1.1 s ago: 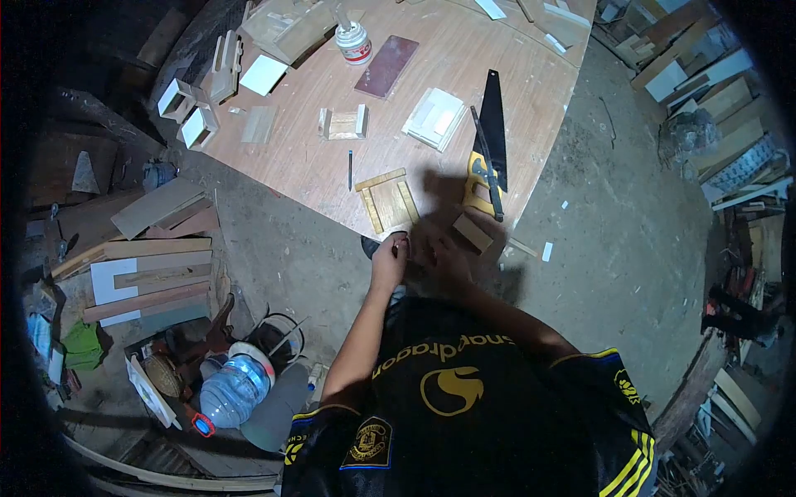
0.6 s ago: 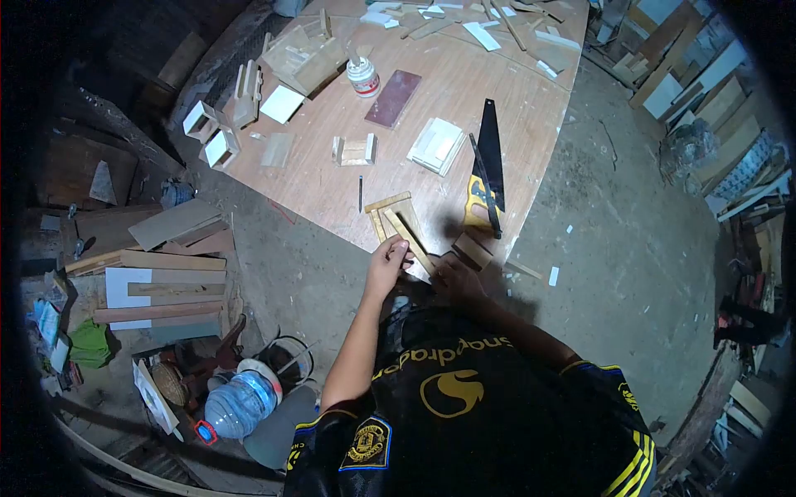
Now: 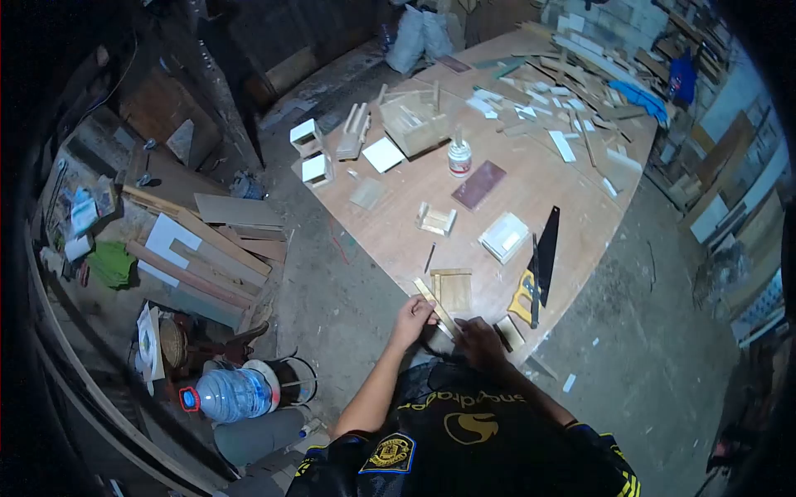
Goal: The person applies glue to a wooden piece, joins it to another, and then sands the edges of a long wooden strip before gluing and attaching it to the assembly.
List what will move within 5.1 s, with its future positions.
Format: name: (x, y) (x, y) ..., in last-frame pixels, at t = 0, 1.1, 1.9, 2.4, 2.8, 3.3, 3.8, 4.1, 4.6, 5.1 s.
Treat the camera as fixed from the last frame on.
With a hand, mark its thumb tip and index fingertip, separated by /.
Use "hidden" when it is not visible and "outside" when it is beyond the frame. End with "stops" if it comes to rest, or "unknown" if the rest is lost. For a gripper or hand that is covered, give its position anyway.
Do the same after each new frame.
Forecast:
long wooden strip: (437, 307) (472, 310) (464, 301) stops
left hand: (432, 302)/(432, 300) (414, 276)/(420, 280) (441, 254)/(441, 253) (433, 249)/(435, 248) (436, 283)/(438, 284) (446, 326)/(445, 324) stops
right hand: (455, 338)/(458, 320) (476, 335)/(480, 324) (466, 326)/(474, 318) (462, 327)/(472, 317) stops

